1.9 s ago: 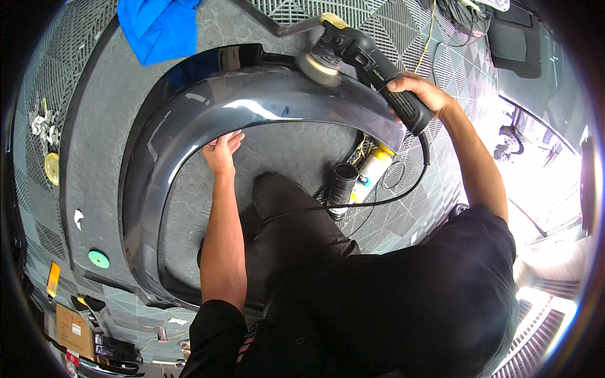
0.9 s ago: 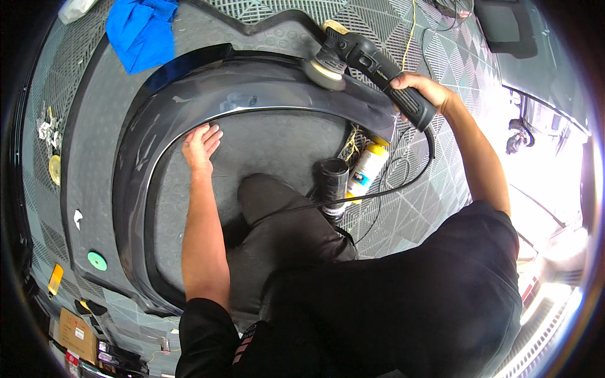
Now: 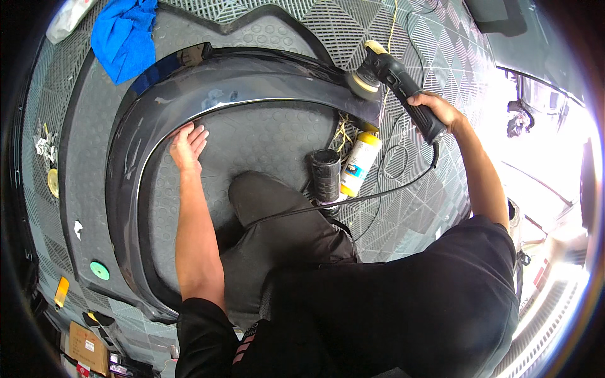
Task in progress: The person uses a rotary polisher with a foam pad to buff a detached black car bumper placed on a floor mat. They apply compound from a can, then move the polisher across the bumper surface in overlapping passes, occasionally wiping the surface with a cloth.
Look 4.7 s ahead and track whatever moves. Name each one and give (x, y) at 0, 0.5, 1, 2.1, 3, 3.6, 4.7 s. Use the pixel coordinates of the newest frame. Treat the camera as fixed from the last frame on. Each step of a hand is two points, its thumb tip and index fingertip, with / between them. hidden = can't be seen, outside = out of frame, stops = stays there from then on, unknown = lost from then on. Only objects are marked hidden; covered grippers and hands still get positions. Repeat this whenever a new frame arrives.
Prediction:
black rotary polisher with foam pad: (400, 85) (396, 84) (409, 89) (425, 111) (496, 166) (492, 197) (523, 79)
curved glossy black car bumper panel: (147, 126) (149, 120) (149, 120) (200, 87) (196, 72) (160, 102) (67, 107)
left hand: (189, 126)/(193, 123) (188, 125)/(191, 122) (188, 125)/(191, 123) (271, 101)/(301, 97) (245, 82)/(278, 52) (245, 93)/(275, 57) (183, 79)/(217, 24)
right hand: (410, 98)/(408, 105) (407, 100)/(403, 102) (415, 100)/(412, 107) (428, 133)/(422, 131) (490, 215)/(476, 178) (478, 254)/(468, 216) (545, 136)/(516, 113)

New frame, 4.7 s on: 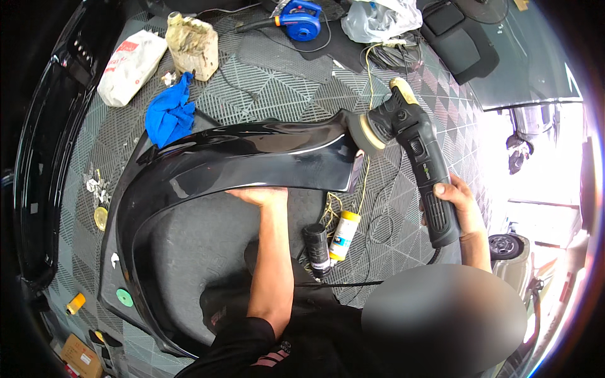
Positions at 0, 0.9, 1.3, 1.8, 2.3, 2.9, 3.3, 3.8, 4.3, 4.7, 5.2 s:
black rotary polisher with foam pad: (422, 151) (372, 153) (371, 176) (349, 178) (337, 182) (327, 178) (298, 173) (316, 186) (296, 188) (267, 190) (313, 195)
curved glossy black car bumper panel: (159, 184) (163, 173) (165, 175) (154, 195) (161, 196) (167, 198) stops
left hand: (221, 180)/(238, 146) (216, 178)/(233, 152) (213, 175)/(230, 145) (228, 180)/(241, 159) (232, 184)/(251, 170) (300, 186)/(312, 192) (290, 173)/(302, 180) (308, 188)/(315, 196) (287, 196)/(295, 202) (258, 199)/(270, 201) (304, 202)/(307, 207)
right hand: (437, 187)/(427, 175) (378, 194)/(382, 177) (372, 230)/(377, 199) (350, 220)/(357, 197) (334, 212)/(340, 200) (320, 203)/(328, 189) (296, 212)/(309, 181) (308, 227)/(324, 197) (288, 234)/(305, 202) (268, 237)/(282, 202) (315, 221)/(316, 210)

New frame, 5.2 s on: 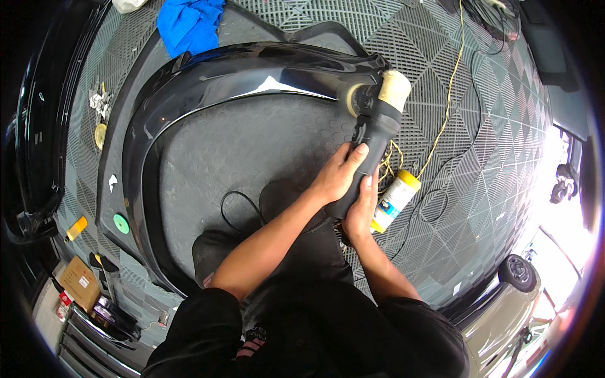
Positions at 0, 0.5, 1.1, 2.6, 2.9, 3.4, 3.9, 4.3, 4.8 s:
black rotary polisher with foam pad: (374, 137) (308, 113) (229, 125) (196, 132) (209, 127) (140, 170) (136, 154) (203, 120) (312, 108)
left hand: (361, 144)/(361, 152) (295, 124)/(302, 132) (215, 141)/(239, 142) (183, 147)/(205, 153) (200, 93)/(167, 73) (126, 133)/(112, 123) (119, 117)/(114, 109) (203, 69)/(182, 55) (332, 60)/(308, 29)
right hand: (368, 176)/(372, 159) (308, 161)/(322, 138) (240, 173)/(258, 141) (208, 190)/(229, 150) (223, 174)/(254, 137) (157, 216)/(170, 171) (154, 204)/(162, 152) (212, 185)/(243, 134) (314, 163)/(335, 133)

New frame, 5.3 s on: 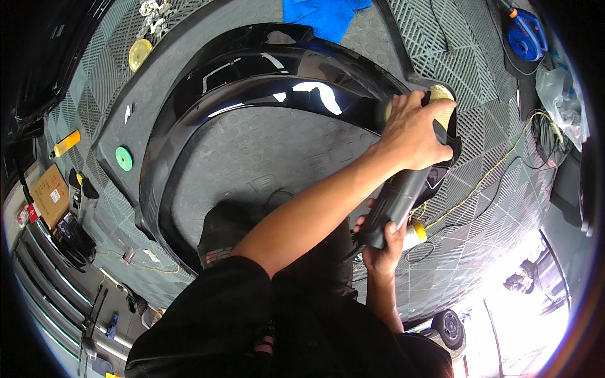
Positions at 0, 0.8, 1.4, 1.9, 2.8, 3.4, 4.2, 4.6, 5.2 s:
black rotary polisher with foam pad: (411, 172) (348, 142) (400, 121) (211, 85) (237, 69) (156, 70) (123, 167) (127, 218) (145, 206)
left hand: (443, 150)/(448, 103) (379, 112)/(368, 54) (430, 83)/(411, 50) (215, 21)/(208, 3) (240, 7)/outside (147, 48)/(158, 36) (118, 144)/(122, 136) (116, 202)/(116, 194) (134, 199)/(123, 187)
right hand: (391, 224)/(395, 193) (330, 217)/(350, 175) (397, 190)/(412, 139) (192, 154)/(240, 86) (209, 134)/(227, 93) (116, 101)/(154, 81) (100, 209)/(121, 165) (137, 251)/(134, 210) (176, 255)/(177, 209)

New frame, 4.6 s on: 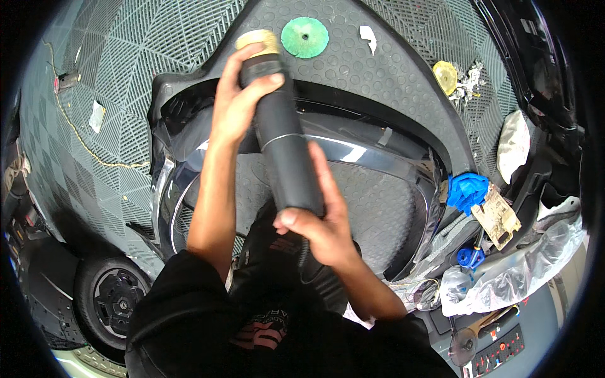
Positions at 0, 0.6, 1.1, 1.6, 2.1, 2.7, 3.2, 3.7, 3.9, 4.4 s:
black rotary polisher with foam pad: (277, 128) (329, 162) (419, 192) (414, 189) (399, 184) (430, 240) (375, 193) (340, 182) (395, 200) (401, 211)
left hand: (280, 77)/(262, 49) (349, 153)/(325, 95) (437, 183)/(441, 144) (431, 180)/(439, 133) (421, 166)/(418, 116) (443, 239)/(461, 218) (389, 201)/(401, 159) (364, 189)/(348, 136) (410, 205)/(419, 166) (420, 205)/(435, 175)
right hand: (280, 213)/(313, 146) (320, 252)/(338, 199) (398, 245)/(410, 211) (387, 245)/(399, 211) (373, 242)/(386, 202) (403, 261)/(404, 250) (336, 239)/(350, 218) (316, 238)/(333, 206) (360, 240)/(366, 222) (376, 237)/(374, 227)

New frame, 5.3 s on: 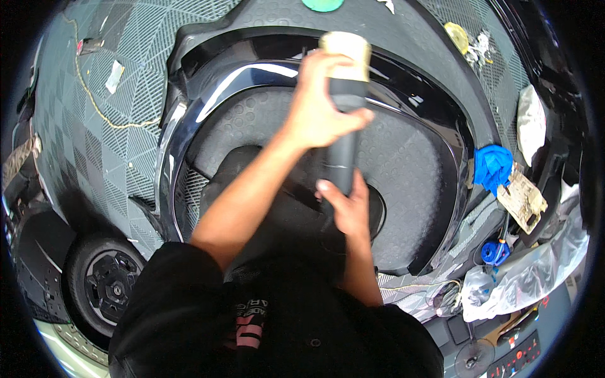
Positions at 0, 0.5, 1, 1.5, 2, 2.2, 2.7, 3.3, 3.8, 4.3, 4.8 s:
black rotary polisher with foam pad: (343, 123) (375, 127) (254, 109) (259, 110) (322, 103) (278, 112) (184, 168) (271, 109) (248, 68) (215, 93) (180, 92)
left hand: (365, 118)/(346, 61) (402, 107)/(400, 68) (262, 88)/(241, 55) (271, 85)/(244, 54) (341, 71)/(324, 32) (283, 78)/(256, 45) (168, 147)/(147, 139) (275, 76)/(244, 40) (250, 20)/(236, 5) (208, 54)/(192, 41) (194, 140)/(212, 131)
right hand: (320, 183)/(330, 169) (345, 183)/(355, 175) (257, 180)/(276, 155) (265, 184)/(282, 160) (309, 170)/(323, 155) (281, 180)/(296, 161) (216, 216)/(228, 177) (283, 173)/(298, 152) (244, 126)/(265, 93) (205, 115)/(227, 102) (169, 102)/(201, 94)

